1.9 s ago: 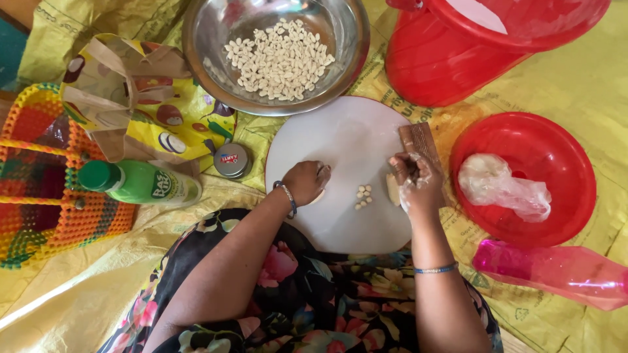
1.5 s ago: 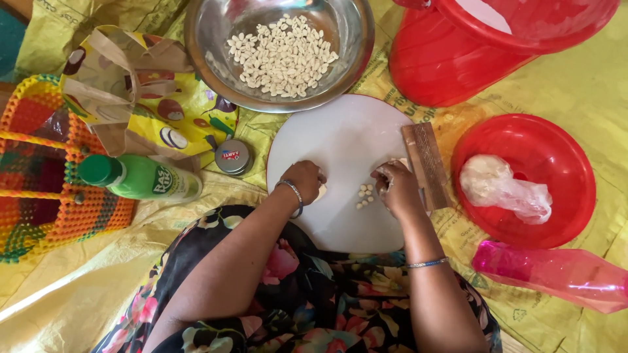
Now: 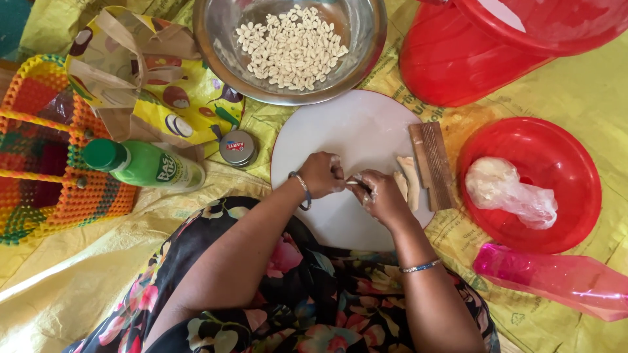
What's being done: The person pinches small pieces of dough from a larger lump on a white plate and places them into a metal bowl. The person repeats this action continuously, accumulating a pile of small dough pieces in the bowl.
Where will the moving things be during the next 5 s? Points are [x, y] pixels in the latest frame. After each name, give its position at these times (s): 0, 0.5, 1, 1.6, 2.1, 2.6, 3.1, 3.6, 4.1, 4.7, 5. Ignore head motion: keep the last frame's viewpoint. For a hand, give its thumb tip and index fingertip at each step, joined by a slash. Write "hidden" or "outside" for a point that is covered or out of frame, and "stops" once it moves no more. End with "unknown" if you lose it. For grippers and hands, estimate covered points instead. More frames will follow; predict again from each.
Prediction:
small dough piece: [352, 182] [359, 174] [356, 179] [361, 173] [365, 167] [367, 166] [366, 170] [368, 167] [366, 167] [358, 171] [363, 175]
left hand: [340, 187]/[336, 180] [347, 183]/[341, 176] [353, 183]/[351, 174] [356, 175]/[353, 169] [358, 169]/[361, 163] [358, 171]/[364, 161] [355, 175]/[365, 165] [363, 169]/[368, 162] [363, 168]/[366, 169] [359, 171]/[359, 176] [360, 175]/[358, 179]
right hand: [348, 187]/[351, 181] [360, 179]/[359, 175] [363, 176]/[360, 178] [364, 177]/[365, 169] [368, 174]/[371, 161] [377, 167]/[370, 165] [375, 169]/[372, 164] [373, 173]/[371, 168] [364, 172]/[372, 164] [360, 180]/[369, 155] [360, 178]/[369, 156]

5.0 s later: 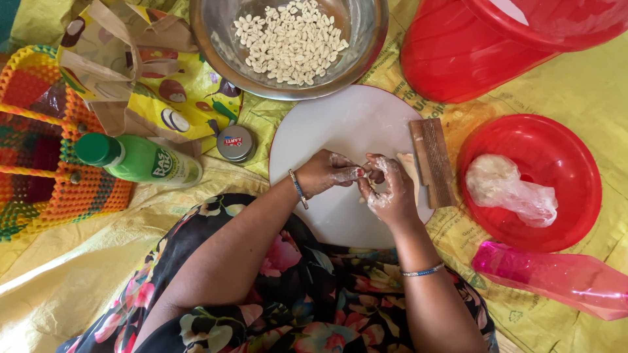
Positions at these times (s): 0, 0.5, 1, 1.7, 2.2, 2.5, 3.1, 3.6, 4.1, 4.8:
small dough piece: [362, 173] [359, 173] [377, 175] [371, 179] hidden hidden hidden hidden hidden hidden
small dough piece: hidden hidden hidden hidden hidden hidden hidden [348, 200] [352, 176] [352, 174]
left hand: [360, 173]/[358, 176] [357, 171]/[354, 174] [350, 171]/[346, 169] [331, 179]/[335, 172] [331, 181]/[332, 174] [343, 181]/[344, 175] [343, 185]/[339, 178] [320, 179]/[319, 178] [344, 180]/[343, 174] [350, 174]/[349, 170]
right hand: [360, 176]/[370, 153] [356, 178]/[371, 151] [371, 173]/[384, 151] [382, 196]/[379, 178] [353, 192]/[357, 178] [355, 185]/[355, 178] [348, 187]/[349, 176] [347, 200]/[347, 199] [354, 183]/[353, 176] [356, 176]/[358, 172]

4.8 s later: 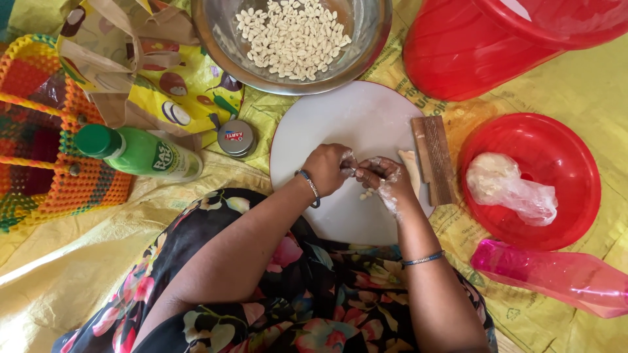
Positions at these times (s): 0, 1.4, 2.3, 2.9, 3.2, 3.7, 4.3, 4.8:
small dough piece: [354, 171] [371, 161] [369, 160] [361, 167] [366, 171] stops
left hand: [352, 171]/[351, 166] [361, 165]/[374, 152] [366, 163]/[369, 165] [363, 164]/[359, 173] [363, 170]/[362, 176] [364, 170]/[363, 173] [361, 167]/[363, 168] [356, 175]/[351, 172]
right hand: [358, 172]/[360, 168] [377, 162]/[373, 159] [371, 166]/[383, 151] [362, 176]/[374, 152] [363, 176]/[375, 153] [363, 173]/[384, 142] [361, 175]/[379, 143] [363, 178]/[374, 150]

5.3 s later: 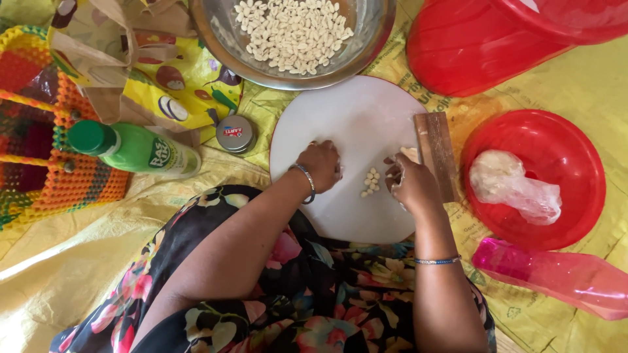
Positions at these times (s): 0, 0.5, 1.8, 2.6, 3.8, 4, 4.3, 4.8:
small dough piece: hidden hidden [350, 168] [361, 158] [356, 159] [356, 159] [360, 157] [359, 154]
left hand: [338, 173]/[332, 170] [330, 172]/[329, 168] [344, 170]/[338, 164] [352, 165]/[352, 159] [350, 160]/[355, 156] [349, 159]/[359, 152] [355, 157]/[362, 151] [353, 157]/[360, 143]
right hand: [394, 183]/[390, 160] [368, 179]/[361, 164] [354, 174]/[355, 170] [366, 164]/[369, 154] [367, 159]/[364, 159] [363, 162]/[363, 158] [363, 161]/[370, 158] [364, 161]/[364, 154]

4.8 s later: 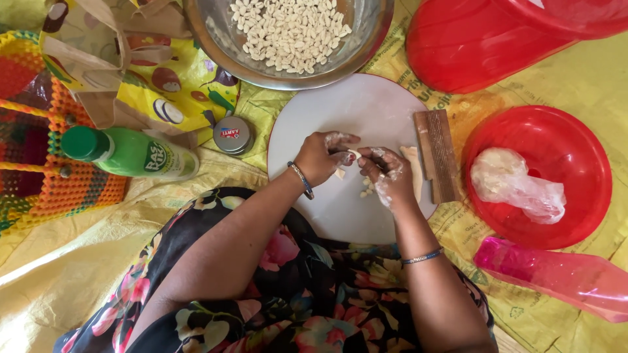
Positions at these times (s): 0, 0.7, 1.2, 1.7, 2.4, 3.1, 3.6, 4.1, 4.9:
small dough piece: [355, 154] [367, 153] [367, 157] [364, 161] [367, 164] [368, 168] [386, 158] [397, 145] [384, 165]
left hand: [349, 157]/[356, 143] [361, 157]/[368, 147] [362, 162]/[367, 159] [357, 163]/[357, 166] [360, 164]/[363, 165] [358, 165]/[360, 166] [344, 141]/[346, 147] [344, 137]/[339, 149] [349, 148]/[332, 155]
right hand: [360, 161]/[360, 154] [375, 158]/[374, 152] [368, 161]/[377, 151] [364, 167]/[370, 145] [363, 168]/[372, 143] [364, 172]/[376, 153] [382, 161]/[397, 145] [396, 160]/[395, 150] [388, 170]/[389, 155]

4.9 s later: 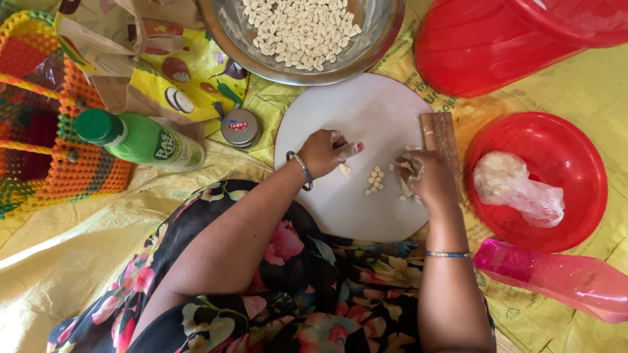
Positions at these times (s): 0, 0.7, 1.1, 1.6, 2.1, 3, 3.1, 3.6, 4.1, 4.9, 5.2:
small dough piece: hidden [350, 149] [351, 153] [354, 157] [356, 161] [363, 169] [377, 166] [397, 163] [377, 160] [383, 162] [390, 160]
left hand: [361, 148]/[343, 155] [346, 155]/[358, 150] [365, 152]/[351, 162] [354, 155]/[358, 156] [351, 164]/[358, 158] [363, 183]/[358, 166] [362, 183]/[361, 164] [360, 168]/[359, 159] [368, 160]/[370, 160] [359, 158]/[356, 160] [350, 150]/[344, 155]
right hand: [398, 172]/[399, 158] [407, 197]/[399, 183] [400, 190]/[397, 183] [399, 177]/[397, 165] [385, 187]/[388, 166] [369, 170]/[368, 175] [377, 168]/[378, 169] [395, 167]/[388, 154] [373, 167]/[383, 135] [381, 163]/[393, 145] [399, 157]/[402, 151]

